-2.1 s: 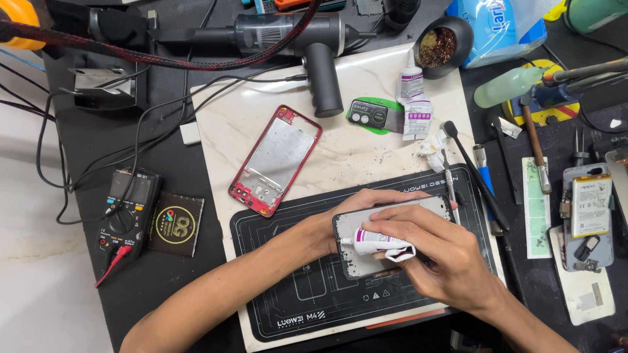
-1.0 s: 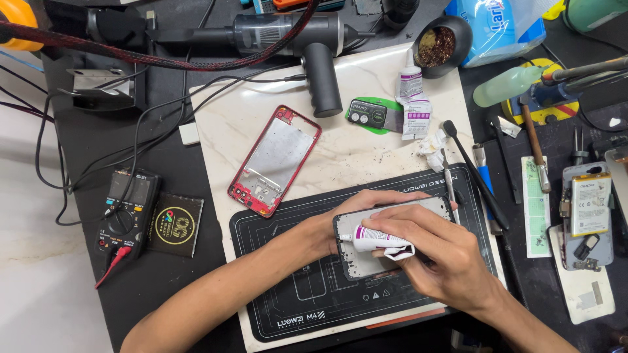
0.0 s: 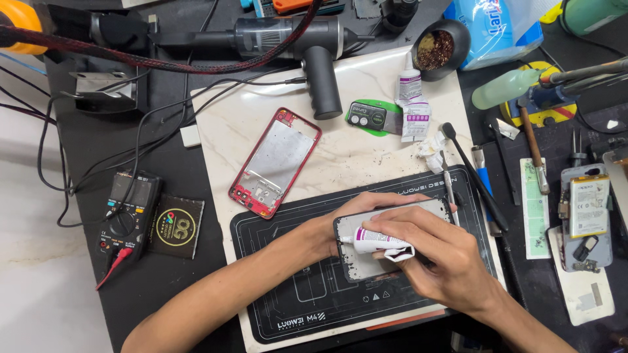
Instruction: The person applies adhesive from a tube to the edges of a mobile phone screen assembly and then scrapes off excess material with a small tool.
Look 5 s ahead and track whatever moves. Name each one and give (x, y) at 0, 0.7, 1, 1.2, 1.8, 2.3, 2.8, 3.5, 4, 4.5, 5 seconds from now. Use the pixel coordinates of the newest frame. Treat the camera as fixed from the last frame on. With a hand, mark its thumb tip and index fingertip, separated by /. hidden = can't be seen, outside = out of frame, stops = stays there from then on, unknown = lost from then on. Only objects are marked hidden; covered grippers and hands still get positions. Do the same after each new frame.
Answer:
left hand: (406, 203)/(434, 203) (402, 215)/(430, 202) (402, 213)/(429, 202) (404, 213)/(429, 202) (406, 201)/(431, 204) stops
right hand: (391, 251)/(375, 224) (391, 248)/(375, 219) (391, 248)/(375, 219) (389, 248)/(376, 219) (389, 246)/(375, 218) (388, 246)/(375, 218) (389, 246)/(377, 219) (386, 245)/(375, 217) (386, 244)/(376, 216) (386, 243)/(375, 218) (384, 242)/(375, 211)

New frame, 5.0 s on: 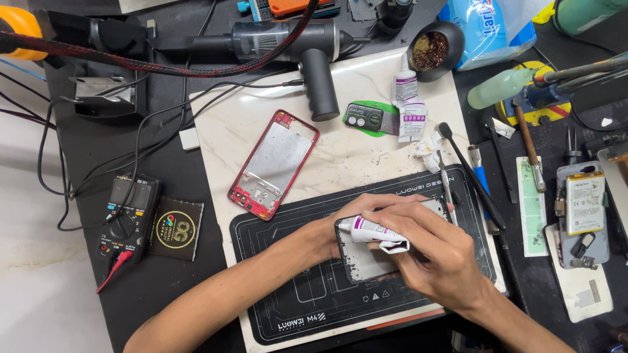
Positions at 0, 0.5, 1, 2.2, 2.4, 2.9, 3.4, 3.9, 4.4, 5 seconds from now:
phone screen assembly with grey back: (394, 238) (393, 238) (394, 239) (395, 220) (395, 219) (394, 218) (391, 208) (393, 203) stops
white and purple adhesive tube: (376, 232) (375, 232) (375, 232) (381, 237) (381, 237) (382, 237) (386, 240) (384, 252) stops
left hand: (405, 201)/(430, 206) (406, 200)/(432, 202) (401, 209)/(426, 208) (397, 174)/(430, 177) (395, 175)/(426, 178) (393, 174)/(424, 174) (379, 163)/(413, 150) (376, 159)/(409, 137) stops
right hand: (381, 242)/(372, 211) (384, 242)/(371, 212) (382, 242)/(371, 211) (381, 248)/(376, 217) (382, 247)/(376, 216) (379, 248)/(375, 218) (387, 246)/(382, 217) (382, 262)/(377, 230) stops

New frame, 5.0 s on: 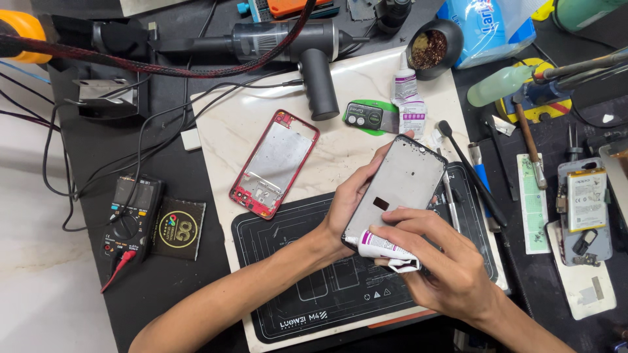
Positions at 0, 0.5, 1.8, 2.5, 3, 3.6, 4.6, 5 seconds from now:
phone screen assembly with grey back: (394, 201) (394, 202) (395, 219) (388, 215) (388, 215) (390, 219) (373, 216) (365, 226)
white and purple adhesive tube: (384, 250) (384, 249) (462, 211) (420, 181) (412, 179) (424, 178) (511, 160) (511, 160)
silver craft knife: (448, 191) (448, 191) (448, 191) (448, 191) (448, 191) (448, 191) (448, 191) (454, 209)
left hand: (377, 160)/(410, 140) (377, 159)/(409, 138) (398, 214)/(380, 172) (353, 291)/(376, 175) (366, 279)/(376, 195) (373, 281)/(380, 209) (373, 257)/(393, 185) (356, 263)/(377, 190)
right hand: (385, 259)/(379, 227) (385, 260)/(379, 228) (451, 224)/(454, 196) (411, 190)/(418, 164) (404, 189)/(412, 163) (413, 186)/(422, 162) (493, 185)/(529, 171) (451, 239)/(465, 220)

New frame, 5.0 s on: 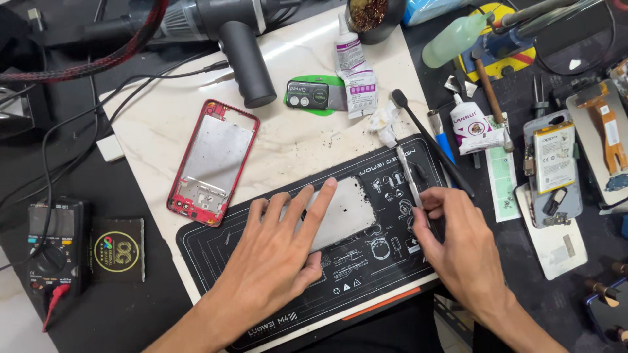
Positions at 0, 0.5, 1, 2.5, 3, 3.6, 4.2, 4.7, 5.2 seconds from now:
phone screen assembly with grey back: (320, 219) (319, 221) (322, 219) (319, 217) (320, 217) (321, 219) (319, 219) (317, 220) (321, 233)
silver craft knife: (413, 188) (419, 210) (402, 224) (403, 223) (405, 222) (405, 227) (422, 223) (405, 229) (407, 242)
left hand: (317, 257)/(327, 180) (316, 260)/(326, 207) (325, 276)/(332, 208) (308, 257)/(328, 204) (307, 257)/(328, 203) (312, 263)/(330, 207) (309, 259)/(327, 206) (310, 268)/(326, 206) (313, 280)/(331, 218)
right hand: (415, 216)/(428, 195) (412, 207)/(423, 191) (381, 220)/(381, 202) (379, 224)/(381, 207) (379, 224)/(380, 206) (379, 224)/(381, 208) (394, 211)/(398, 194) (389, 219)/(391, 203) (384, 227)/(392, 216)

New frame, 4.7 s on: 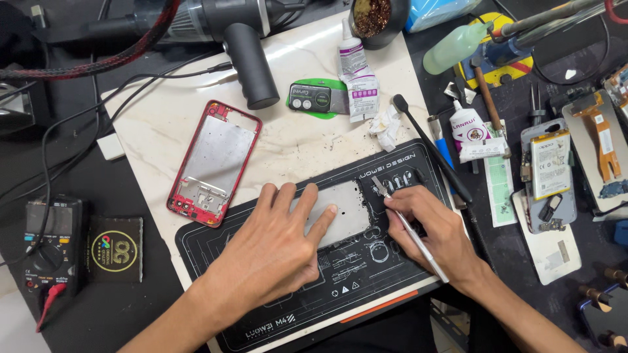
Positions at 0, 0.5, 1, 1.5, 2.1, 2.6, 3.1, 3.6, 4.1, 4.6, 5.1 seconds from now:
phone screen assembly with grey back: (319, 219) (323, 232) (324, 235) (325, 234) (317, 224) (322, 229) (326, 236) stops
silver craft knife: (410, 229) (413, 244) (412, 247) (408, 249) (415, 238) (411, 246) stops
left hand: (311, 267)/(328, 205) (314, 279)/(333, 217) (322, 287)/(333, 218) (318, 282)/(335, 215) (298, 260)/(327, 213) (311, 269)/(334, 212) (322, 285)/(334, 219) (319, 281)/(334, 217) (324, 287)/(335, 220) stops
right hand: (390, 219)/(393, 203) (385, 227)/(394, 215) (384, 231)/(393, 218) (382, 231)/(390, 220) (386, 230)/(389, 213) (384, 235)/(391, 227) stops

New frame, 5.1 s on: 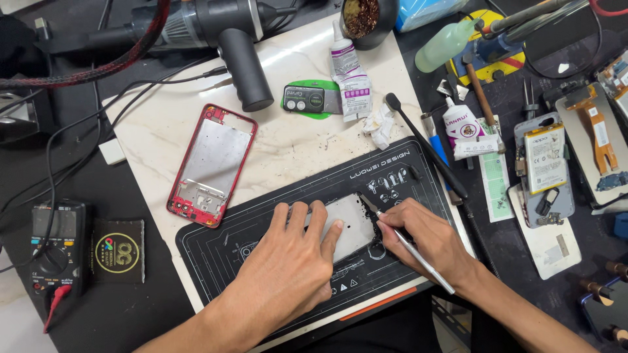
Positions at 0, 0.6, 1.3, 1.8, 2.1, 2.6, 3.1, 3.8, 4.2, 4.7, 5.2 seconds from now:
phone screen assembly with grey back: (325, 236) (321, 231) (314, 227) (314, 225) (314, 226) (313, 227) (313, 228) (313, 231) (315, 234) (309, 225) (305, 215)
silver craft knife: (407, 244) (406, 241) (415, 227) (415, 222) (417, 227) (419, 224) (416, 221) (416, 243) (412, 241) (412, 244) (417, 227)
left hand: (324, 288)/(332, 220) (311, 275)/(330, 215) (294, 264)/(322, 216) (296, 261)/(324, 217) (297, 262)/(325, 215) (297, 263)/(325, 217) (293, 264)/(322, 219) (307, 271)/(325, 214) (312, 279)/(329, 215) (290, 267)/(319, 212) (282, 248)/(321, 209)
right hand: (380, 229)/(388, 223) (379, 227)/(385, 218) (384, 225)/(385, 213) (387, 221)/(389, 209) (387, 225)/(389, 214) (388, 222)/(389, 212) (384, 219)/(384, 210) (385, 228)/(393, 218) (382, 228)/(389, 218) (381, 228)/(387, 216) (388, 223)/(384, 212)

